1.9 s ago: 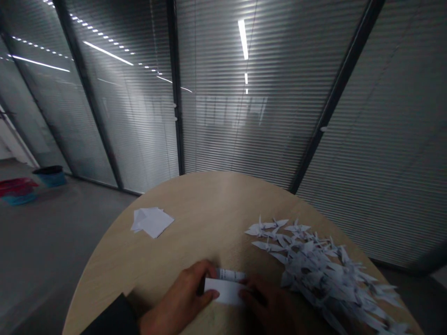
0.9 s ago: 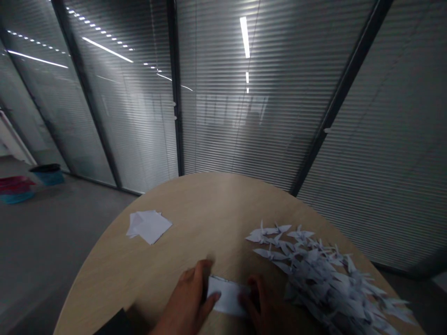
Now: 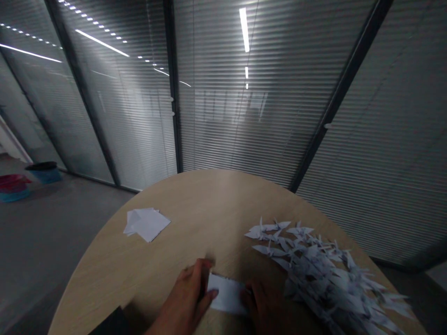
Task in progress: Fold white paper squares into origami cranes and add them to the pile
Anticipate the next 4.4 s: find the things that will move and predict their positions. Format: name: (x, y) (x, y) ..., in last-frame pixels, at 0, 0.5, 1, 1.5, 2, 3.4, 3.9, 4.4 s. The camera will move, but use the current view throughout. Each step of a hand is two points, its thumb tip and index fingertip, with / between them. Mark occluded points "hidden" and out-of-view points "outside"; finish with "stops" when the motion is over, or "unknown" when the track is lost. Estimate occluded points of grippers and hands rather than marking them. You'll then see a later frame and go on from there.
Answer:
left hand: (210, 291)/(212, 271) (210, 291)/(216, 271) (213, 291)/(214, 269) (213, 290)/(213, 272) (216, 290)/(217, 273) (215, 314)/(233, 294) (214, 307)/(237, 290) (223, 315)/(223, 270)
right hand: (251, 292)/(244, 291) (251, 296)/(245, 289) (252, 298)/(245, 290) (253, 297)/(245, 291) (256, 299)/(239, 284) unknown

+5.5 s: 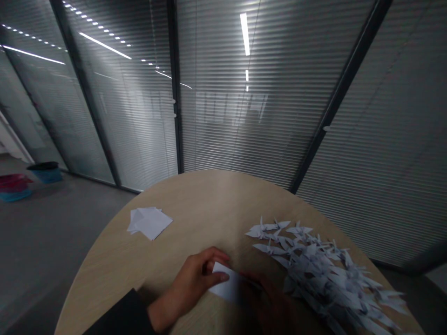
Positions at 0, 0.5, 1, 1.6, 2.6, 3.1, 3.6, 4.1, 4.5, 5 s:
white paper square with printed text: (230, 286) (231, 286) (234, 294) (239, 285) (232, 297) (232, 298) (234, 302) (233, 301) (230, 301) (229, 302)
left hand: (228, 278)/(229, 265) (229, 273)/(228, 268) (232, 292)/(234, 266) (236, 272)/(220, 281) (227, 297)/(233, 289) (216, 321)/(237, 294) (206, 334)/(232, 322) outside/(230, 332) outside/(233, 332) outside
right hand: (251, 288)/(238, 280) (253, 286)/(242, 281) (243, 282)/(239, 285) (248, 276)/(243, 279) (243, 286)/(243, 279) (242, 295)/(245, 304) unknown

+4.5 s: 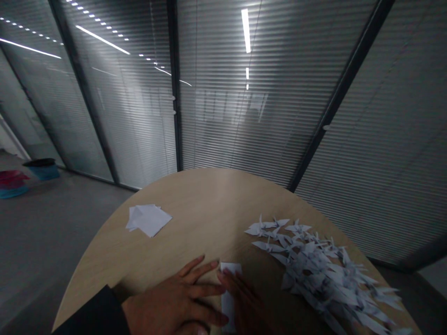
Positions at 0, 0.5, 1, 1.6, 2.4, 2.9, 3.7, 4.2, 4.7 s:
white paper square with printed text: (229, 297) (228, 298) (227, 298) (228, 299) (235, 298) (237, 296) (225, 274) (225, 286) (223, 275)
left hand: outside/(232, 328) outside/(231, 331) outside/(231, 332) outside outside/(238, 318) outside/(232, 319) (213, 253)/(216, 261) (218, 258)/(222, 263) (222, 271)/(217, 235)
right hand: (219, 303)/(217, 280) (228, 305)/(218, 272) (226, 301)/(215, 266) (224, 305)/(217, 267) (242, 287)/(227, 259) unknown

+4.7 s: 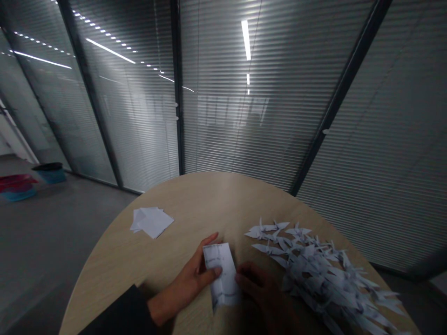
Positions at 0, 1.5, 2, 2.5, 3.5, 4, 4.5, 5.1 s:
white paper square with printed text: (223, 275) (216, 277) (217, 275) (218, 273) (228, 281) (228, 282) (228, 283) (229, 289)
left hand: (222, 270)/(217, 237) (216, 267)/(217, 250) (220, 273)/(224, 258) (220, 283)/(229, 264) (228, 296)/(226, 273) (229, 289)/(230, 284) (229, 289)/(232, 287) (226, 296)/(225, 291)
right hand: (236, 274)/(233, 277) (229, 301)/(224, 294) (232, 291)/(227, 290) (233, 291)/(229, 288) (239, 275)/(239, 267) (239, 275)/(234, 273) (240, 275)/(235, 275) (236, 281)/(232, 286)

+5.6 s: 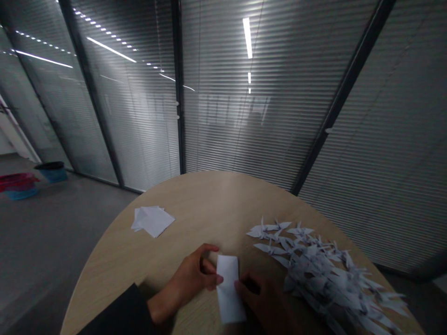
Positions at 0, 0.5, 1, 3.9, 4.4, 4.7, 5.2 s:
left hand: (222, 280)/(219, 252) (210, 287)/(231, 283) (198, 299)/(229, 293) outside/(231, 302) (205, 318)/(226, 288) (208, 322)/(229, 286) (207, 315)/(229, 286)

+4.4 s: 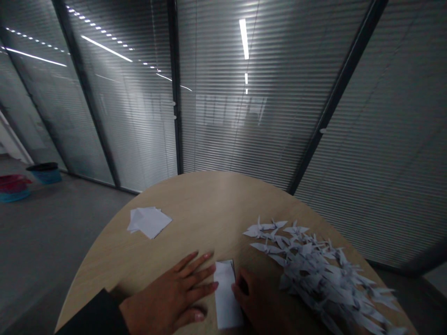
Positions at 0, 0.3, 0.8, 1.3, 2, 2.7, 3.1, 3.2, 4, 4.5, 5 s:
white paper square with printed text: (228, 294) (227, 294) (226, 294) (226, 293) (227, 294) (222, 272) (218, 277) (218, 276) (217, 275) (218, 282) (221, 290)
left hand: (202, 319)/(222, 287) (204, 322)/(226, 286) (204, 315)/(226, 286) (206, 314)/(227, 288) outside/(232, 295) (214, 261)/(215, 256) (213, 267)/(216, 263) (212, 266)/(215, 263) (212, 266)/(213, 262) (211, 271)/(214, 268) (215, 280)/(219, 271)
right hand: (238, 284)/(234, 288) (238, 284)/(234, 288) (238, 286)/(234, 290) (240, 291)/(231, 268) (240, 288)/(230, 269) (232, 268)/(232, 275) (235, 272)/(235, 261) (234, 270)/(234, 265) (235, 269)/(232, 271) (235, 273)/(231, 275) (239, 280)/(232, 285)

